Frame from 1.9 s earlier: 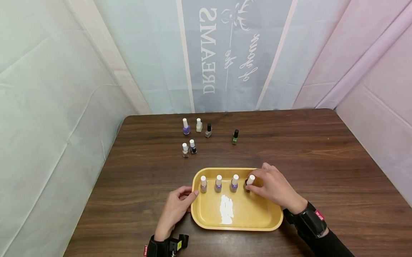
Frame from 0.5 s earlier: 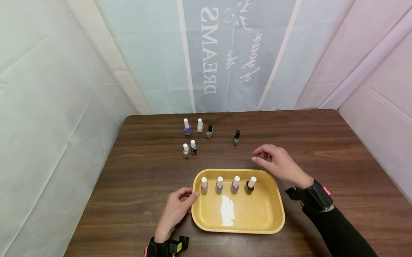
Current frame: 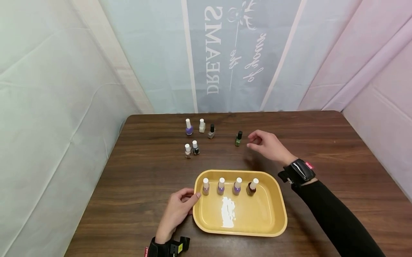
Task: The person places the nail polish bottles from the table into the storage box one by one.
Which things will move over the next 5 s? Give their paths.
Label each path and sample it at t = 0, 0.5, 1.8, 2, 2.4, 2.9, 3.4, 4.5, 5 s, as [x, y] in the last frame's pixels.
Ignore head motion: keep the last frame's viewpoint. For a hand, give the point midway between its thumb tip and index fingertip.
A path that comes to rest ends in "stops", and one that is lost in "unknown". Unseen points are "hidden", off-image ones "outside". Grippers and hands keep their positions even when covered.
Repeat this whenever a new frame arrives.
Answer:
green nail polish bottle with black cap: [239, 139] [239, 139] [239, 139] [238, 139] [239, 140] [239, 140] [240, 140] [244, 138] [247, 140]
right hand: [252, 144] [247, 136] [243, 138] [243, 138] [242, 138] [243, 138] [245, 138] [248, 139] [251, 143]

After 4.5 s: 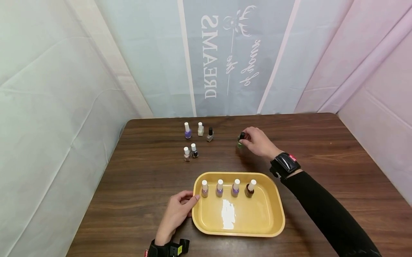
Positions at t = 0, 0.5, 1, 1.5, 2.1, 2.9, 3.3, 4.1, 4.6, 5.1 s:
green nail polish bottle with black cap: [241, 140] [244, 141] [250, 146] [258, 152] [265, 166] [266, 179] [265, 182] [262, 190] stops
right hand: [245, 141] [248, 144] [255, 149] [263, 155] [271, 169] [272, 181] [271, 187] [267, 192] stops

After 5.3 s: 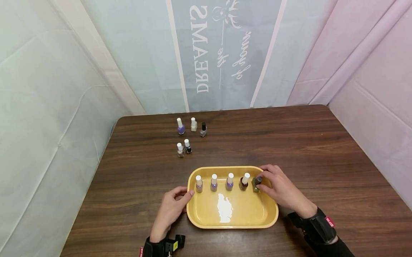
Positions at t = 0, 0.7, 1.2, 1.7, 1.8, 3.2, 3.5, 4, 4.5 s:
left hand: [196, 193] [196, 193] [196, 192] [195, 192] [196, 193] [182, 145] stops
right hand: [262, 185] [262, 186] [265, 176] [253, 167] [250, 169] [243, 171] stops

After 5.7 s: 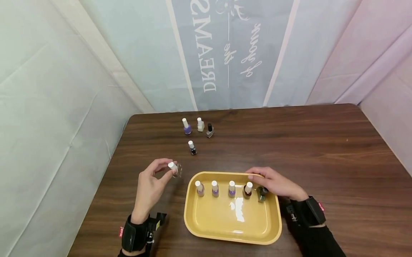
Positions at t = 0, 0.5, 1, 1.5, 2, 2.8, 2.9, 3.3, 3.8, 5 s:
clear glitter nail polish bottle with white cap: [175, 168] [181, 185] [192, 198] [199, 208] [199, 209] [198, 209] [198, 210] [198, 210] stops
left hand: [176, 168] [182, 186] [195, 202] [202, 211] [203, 213] [201, 212] [201, 212] [201, 212] [201, 211] [191, 148]

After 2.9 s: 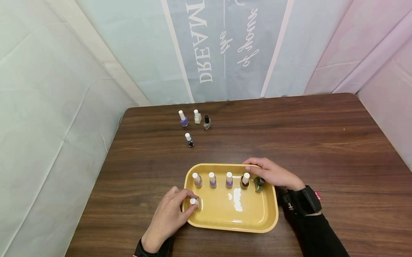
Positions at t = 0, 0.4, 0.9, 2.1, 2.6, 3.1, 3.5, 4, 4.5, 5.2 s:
left hand: [199, 205] [198, 205] [198, 204] [187, 142] [190, 139] stops

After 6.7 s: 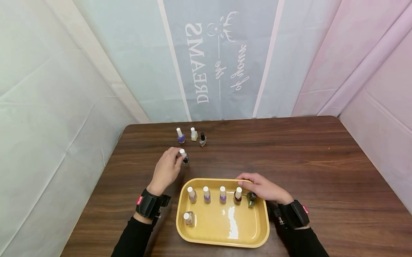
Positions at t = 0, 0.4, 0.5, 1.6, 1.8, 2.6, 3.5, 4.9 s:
black nail polish bottle with white cap: [184, 156] [183, 159] [183, 160] [187, 181] [189, 184] [200, 201] [207, 214] [207, 215]
left hand: [186, 156] [185, 160] [185, 161] [189, 182] [191, 187] [204, 205] [210, 216] [211, 219]

